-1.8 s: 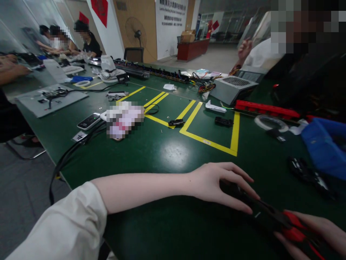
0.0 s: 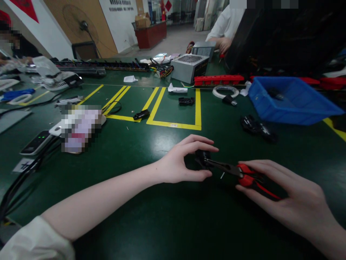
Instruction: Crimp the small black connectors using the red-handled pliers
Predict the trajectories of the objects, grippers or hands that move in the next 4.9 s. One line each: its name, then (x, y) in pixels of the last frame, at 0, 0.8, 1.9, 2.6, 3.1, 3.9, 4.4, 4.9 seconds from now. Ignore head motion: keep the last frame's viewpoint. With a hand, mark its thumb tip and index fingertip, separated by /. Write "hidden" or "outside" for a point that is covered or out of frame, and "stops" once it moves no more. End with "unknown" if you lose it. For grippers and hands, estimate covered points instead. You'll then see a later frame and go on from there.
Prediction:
red-handled needle-nose pliers: (243, 174) (242, 175) (244, 173) (241, 179) (239, 179) (239, 180) (241, 177) (242, 176)
small black connector: (203, 160) (197, 166) (204, 166) (197, 165) (198, 170) (194, 166) (196, 164) (198, 160)
left hand: (212, 178)/(221, 153) (211, 179)/(208, 159) (204, 170)/(213, 147) (213, 185)/(203, 161) (211, 186)/(210, 166) (210, 179)/(208, 170) (211, 179)/(208, 163) (209, 169)/(211, 159)
right hand: (240, 186)/(239, 164) (240, 187)/(238, 167) (242, 184)/(240, 165) (241, 188)/(238, 169) (235, 188)/(232, 171) (238, 188)/(235, 169) (240, 188)/(237, 168) (239, 185)/(238, 167)

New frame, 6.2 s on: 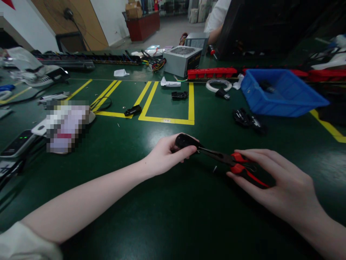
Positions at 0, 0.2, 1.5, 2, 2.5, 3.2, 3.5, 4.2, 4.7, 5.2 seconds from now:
red-handled needle-nose pliers: (236, 162) (240, 162) (232, 165) (231, 167) (234, 165) (234, 169) (234, 164) (233, 169) (235, 171) (231, 170)
small black connector: (187, 143) (186, 142) (187, 146) (186, 148) (198, 147) (196, 167) (197, 159) (197, 165) (189, 163) (183, 155)
left hand: (197, 149)/(198, 142) (189, 141)/(192, 130) (194, 149)/(197, 134) (197, 160)/(197, 127) (191, 143)/(200, 134) (202, 163)/(210, 148) (209, 184)/(205, 137) (197, 165)/(214, 156) (206, 182)/(213, 154) (198, 166)/(207, 158)
right hand: (234, 173)/(234, 153) (236, 171)/(238, 149) (227, 176)/(226, 158) (226, 178)/(225, 160) (228, 176)/(229, 158) (228, 178)/(228, 160) (229, 176)/(230, 157) (228, 178)/(227, 158) (228, 180)/(229, 163) (229, 178)/(229, 162)

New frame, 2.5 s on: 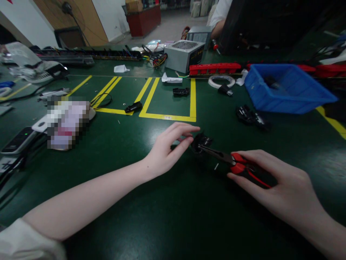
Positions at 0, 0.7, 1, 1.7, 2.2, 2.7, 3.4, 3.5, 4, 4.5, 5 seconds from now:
red-handled needle-nose pliers: (237, 162) (237, 166) (237, 162) (236, 166) (238, 169) (234, 168) (235, 171) (244, 166) (265, 163) (253, 155) (263, 159)
small black connector: (201, 144) (198, 164) (199, 157) (199, 162) (191, 160) (185, 152) (193, 162) (193, 162) (195, 161) (197, 164) (195, 165)
left hand: (193, 140)/(203, 131) (204, 160)/(213, 145) (211, 181)/(208, 134) (199, 163)/(217, 153) (209, 179)/(216, 151) (200, 163)/(209, 155) (210, 189)/(216, 159) (209, 190)/(214, 161) (206, 183)/(207, 158) (207, 183)/(203, 159) (200, 181)/(203, 156)
right hand: (230, 174)/(231, 155) (231, 176)/(230, 157) (232, 173)/(233, 155) (231, 176)/(230, 155) (231, 178)/(232, 160) (231, 176)/(232, 159) (233, 176)/(232, 156) (240, 174)/(239, 153) (272, 166)/(255, 149) (261, 157)/(245, 144) (271, 163)/(256, 149)

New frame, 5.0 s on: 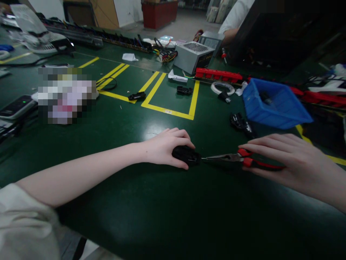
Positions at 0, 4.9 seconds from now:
small black connector: (187, 155) (154, 136)
left hand: (189, 169)/(195, 149) (152, 128)/(156, 129)

